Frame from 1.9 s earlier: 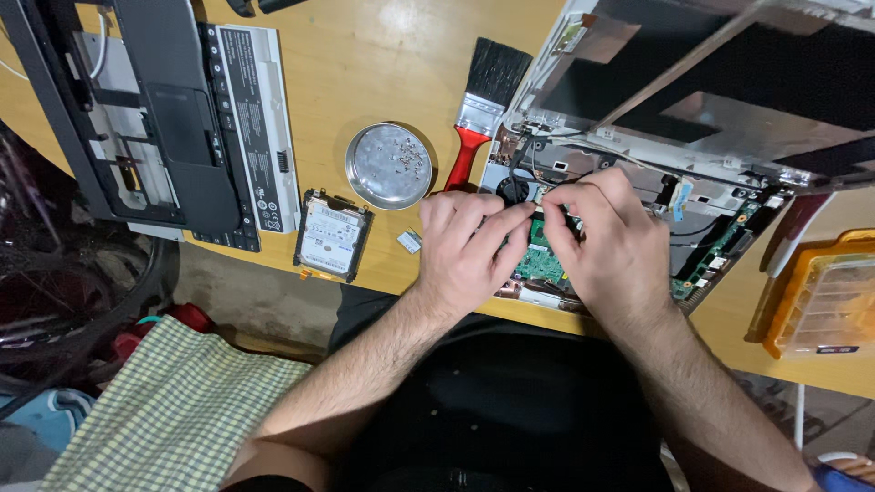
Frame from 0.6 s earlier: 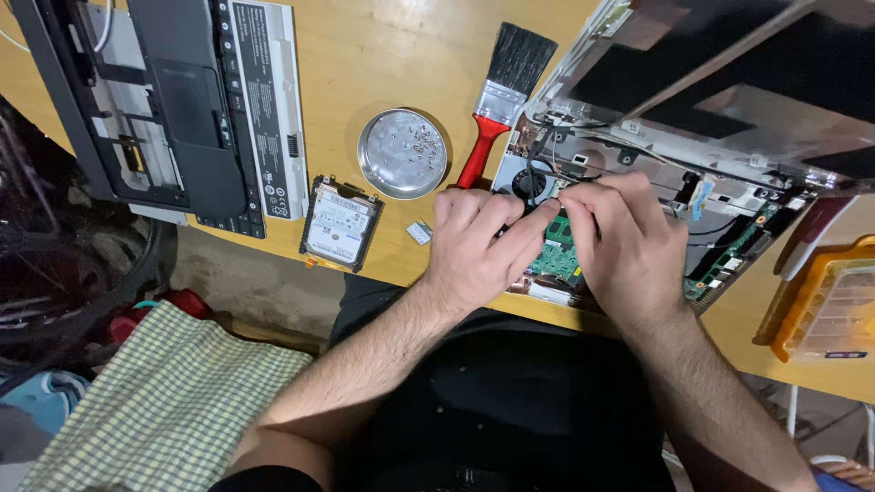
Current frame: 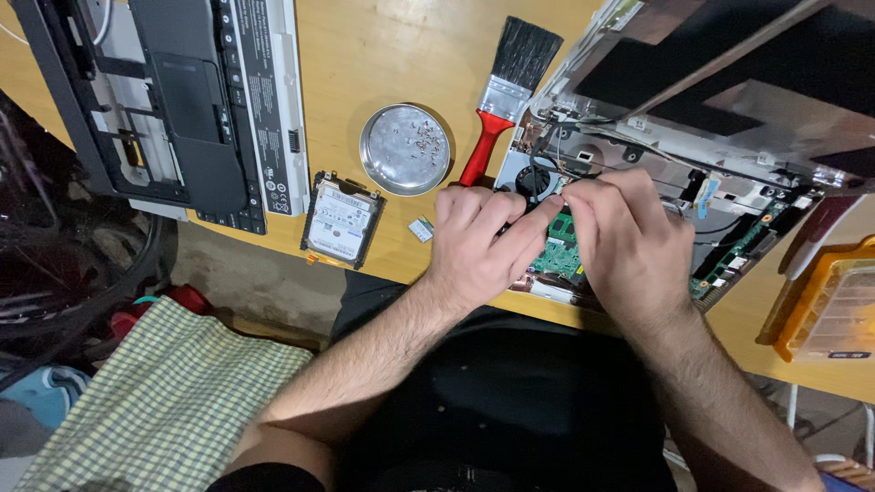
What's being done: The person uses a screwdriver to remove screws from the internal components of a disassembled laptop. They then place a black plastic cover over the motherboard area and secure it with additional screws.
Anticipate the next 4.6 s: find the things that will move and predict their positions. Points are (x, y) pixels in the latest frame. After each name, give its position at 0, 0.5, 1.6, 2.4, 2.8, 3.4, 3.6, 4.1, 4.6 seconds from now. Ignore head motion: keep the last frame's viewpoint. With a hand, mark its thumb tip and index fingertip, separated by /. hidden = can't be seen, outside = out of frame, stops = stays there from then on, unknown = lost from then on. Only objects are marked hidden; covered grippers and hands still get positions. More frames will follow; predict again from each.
red-orange screwdriver: hidden hidden (642, 266) (691, 229) (661, 199) (652, 206) stops
right hand: (569, 191)/(572, 193) (572, 189)/(573, 193) (674, 292)/(684, 286) (624, 245)/(679, 214) (608, 197)/(673, 183) (592, 195)/(653, 194) stops

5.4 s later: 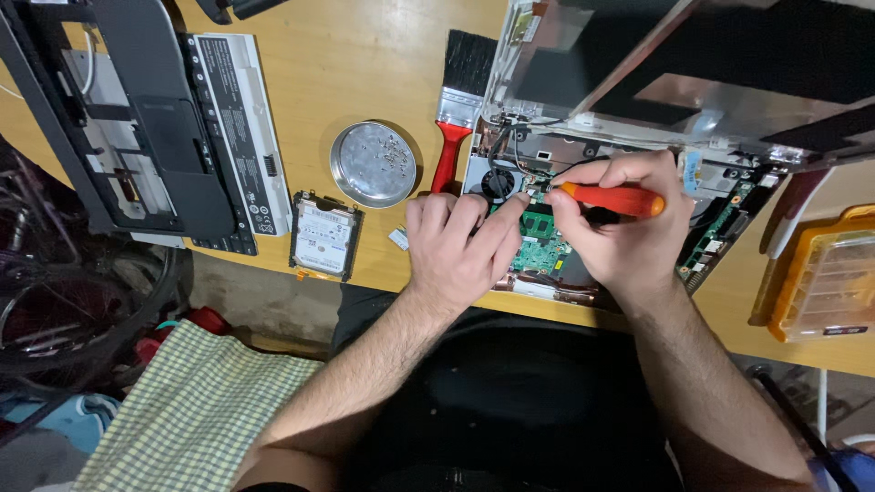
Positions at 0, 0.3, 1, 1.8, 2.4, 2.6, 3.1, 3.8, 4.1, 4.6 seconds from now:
red-orange screwdriver: (606, 198) (612, 199) (609, 203) (779, 307) (675, 294) (640, 282) (602, 280) (619, 257) (678, 310) (711, 268)
left hand: (503, 213)/(519, 202) (506, 214)/(518, 202) (506, 213)/(519, 199) (524, 228)/(517, 221) (569, 242)/(567, 242) (582, 251)/(580, 256) (566, 231)/(563, 230) (583, 217)/(582, 209) (576, 212)/(576, 206) (577, 207)/(571, 204)
right hand: (555, 187)/(608, 186) (558, 187)/(612, 190) (553, 193)/(610, 190) (708, 291)/(756, 291) (638, 291)/(620, 309) (613, 268)/(610, 242) (597, 261)/(590, 255) (609, 237)/(601, 234) (643, 262)/(653, 296) (773, 280)/(760, 289)

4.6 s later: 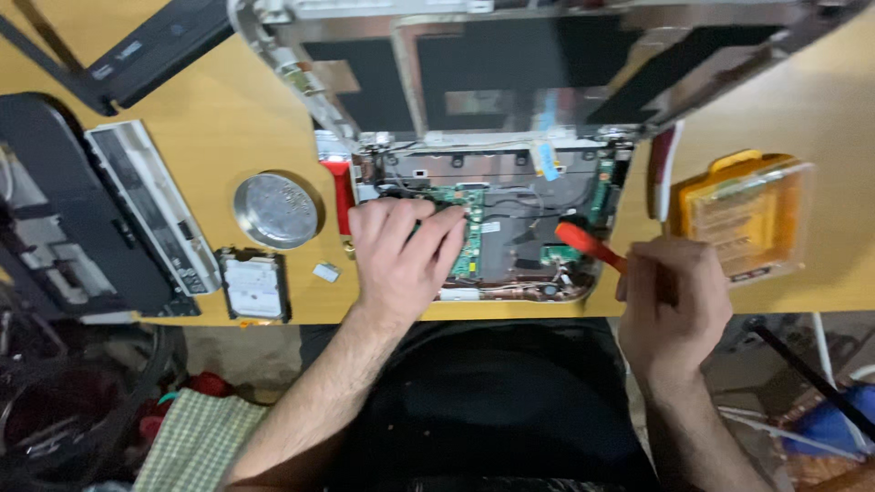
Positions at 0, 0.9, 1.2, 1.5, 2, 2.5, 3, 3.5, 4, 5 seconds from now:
red-orange screwdriver: (591, 246) (628, 187) (628, 187) (628, 187) (628, 187) (628, 187) (628, 187) (643, 218) (565, 229) (552, 216)
left hand: (465, 214)/(457, 213) (464, 216)/(461, 213) (462, 213)/(457, 214) (451, 211)/(455, 215) (455, 206)/(458, 204) (452, 208)/(454, 206) (456, 224)/(454, 217) (493, 270)/(467, 221) (489, 268)/(458, 213) (484, 263)/(461, 214)
right hand: (647, 245)/(637, 256) (528, 237)/(524, 217) (483, 210)/(480, 215) (488, 203)/(478, 212) (493, 198)/(483, 209) (490, 192)/(486, 206) (621, 230)/(631, 233) (624, 246)/(642, 235) (495, 227)/(518, 216) (500, 208)/(529, 202)

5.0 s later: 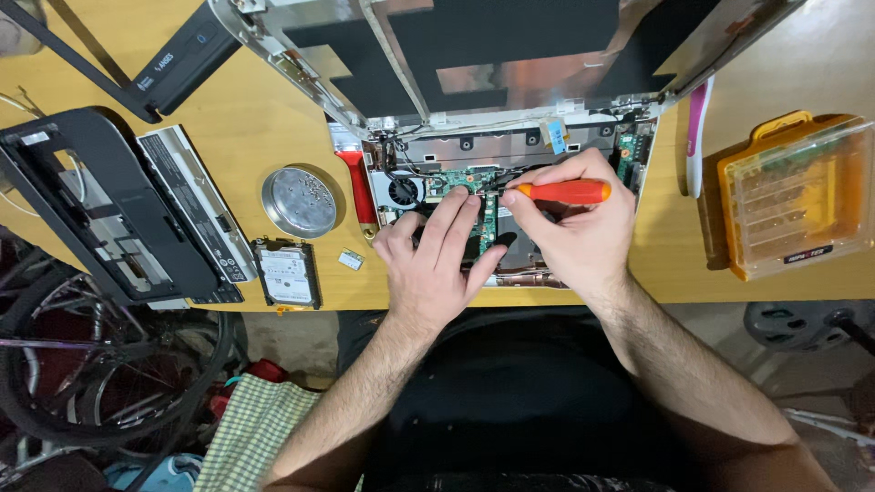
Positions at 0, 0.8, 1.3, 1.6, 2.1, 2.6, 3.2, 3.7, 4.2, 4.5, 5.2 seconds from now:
red-orange screwdriver: (558, 193) (562, 189) (558, 189) (557, 189) (589, 309) (518, 398) (492, 439) (483, 410) (476, 413) (493, 434) (684, 277)
left hand: (502, 248)/(476, 199) (503, 246)/(477, 199) (509, 242)/(476, 197) (508, 240)/(476, 195) (482, 301)/(478, 275) (461, 349)/(462, 344) (464, 376)/(464, 370) (463, 376)/(465, 369) (474, 381)/(463, 363) (472, 386)/(463, 380) (469, 313)/(467, 308)
right hand: (515, 191)/(545, 183) (517, 193)/(547, 179) (519, 188)/(549, 178) (517, 189)/(545, 179) (534, 283)/(567, 264) (509, 362)/(512, 344) (496, 393)/(493, 378) (483, 371)/(482, 354) (477, 381)/(471, 372) (483, 401)/(477, 394) (668, 247)/(683, 235)

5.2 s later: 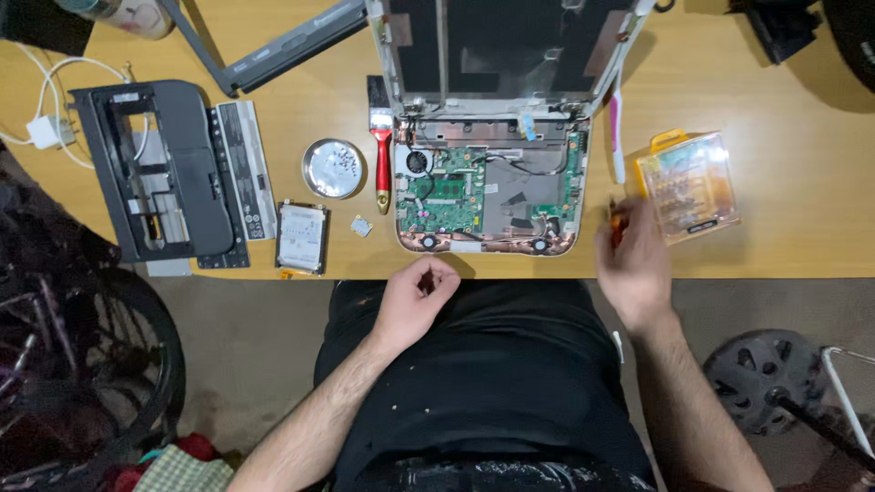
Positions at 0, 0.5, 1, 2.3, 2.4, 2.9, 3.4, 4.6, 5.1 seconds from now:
red-orange screwdriver: (617, 225) (600, 219) stops
black cable with white connector: (427, 190) (427, 190) (420, 189) (394, 191) (395, 192) (405, 191) (411, 189) (455, 159) (460, 158)
left hand: (456, 280)/(454, 278) (412, 229)/(411, 227) (409, 204)/(405, 196) (362, 207)/(366, 196) (364, 209)/(366, 197) (380, 207)/(381, 192) (393, 211)/(395, 198) (376, 339)/(374, 318) (364, 362)/(362, 312)
right hand: (607, 223)/(615, 211) (589, 234)/(603, 200) (585, 238)/(601, 201) (498, 253)/(498, 249) (500, 255)/(506, 258) (500, 240)/(517, 248) (462, 253)/(462, 239) (470, 186)/(463, 179) (468, 180)/(472, 179)

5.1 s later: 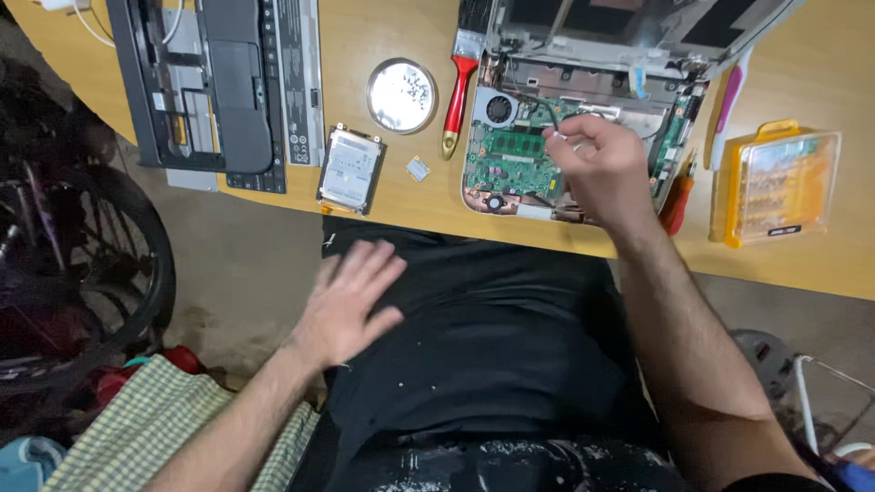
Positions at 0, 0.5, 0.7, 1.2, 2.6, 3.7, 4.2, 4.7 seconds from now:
red-orange screwdriver: (678, 200) (678, 200) (678, 200) (678, 200) (678, 200) (678, 200) (676, 203) (635, 142)
black cable with white connector: (547, 109) (564, 132) (564, 136) (567, 143) (539, 118) (533, 114) stops
left hand: (401, 313)/(402, 261) (498, 177)/(494, 169) (515, 158)/(515, 146) (526, 152)/(518, 129) (510, 122)/(506, 117) (509, 125)/(508, 108) (506, 130)/(497, 116) (508, 129)/(507, 120)
right hand: (552, 136)/(554, 136) (565, 135)/(559, 132) (558, 149)/(556, 139) (558, 153)/(559, 143) (539, 138)/(540, 140) (570, 147)/(576, 150) (664, 223)/(689, 208) (633, 143)/(629, 142)

